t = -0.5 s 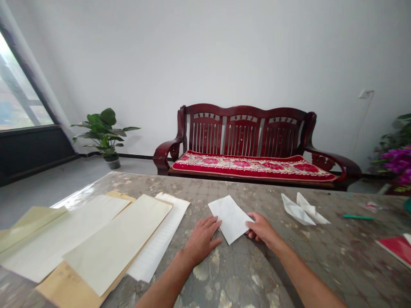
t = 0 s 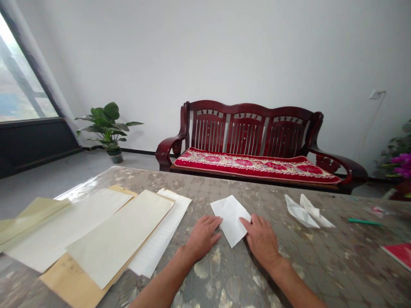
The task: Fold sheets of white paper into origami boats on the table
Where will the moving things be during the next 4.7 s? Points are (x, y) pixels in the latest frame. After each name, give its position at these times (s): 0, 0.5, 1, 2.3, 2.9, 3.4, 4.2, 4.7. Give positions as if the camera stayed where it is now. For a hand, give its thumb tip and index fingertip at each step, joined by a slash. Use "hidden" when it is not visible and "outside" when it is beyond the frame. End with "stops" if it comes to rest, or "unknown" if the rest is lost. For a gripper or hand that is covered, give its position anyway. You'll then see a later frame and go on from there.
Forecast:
left hand: (219, 235)/(224, 221) (216, 233)/(222, 223) (219, 233)/(224, 235) (224, 236)/(224, 239) (225, 234)/(223, 238) (225, 233)/(221, 236) (227, 239)/(233, 237) (233, 250)/(234, 239)
right hand: (250, 230)/(240, 219) (245, 233)/(234, 231) (237, 233)/(233, 234) (240, 230)/(247, 239) (242, 229)/(244, 232) (243, 229)/(244, 231) (243, 231)/(239, 232) (250, 223)/(246, 222)

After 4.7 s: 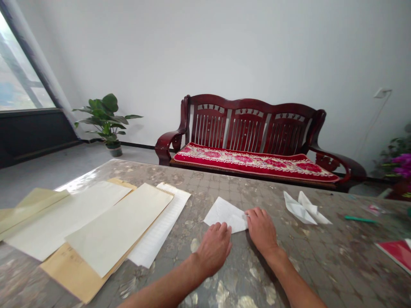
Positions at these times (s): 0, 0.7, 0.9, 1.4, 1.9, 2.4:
left hand: (230, 243)/(231, 233) (206, 237)/(221, 229) stops
right hand: (248, 218)/(244, 217) (235, 229)/(228, 224) (234, 230)/(228, 220) stops

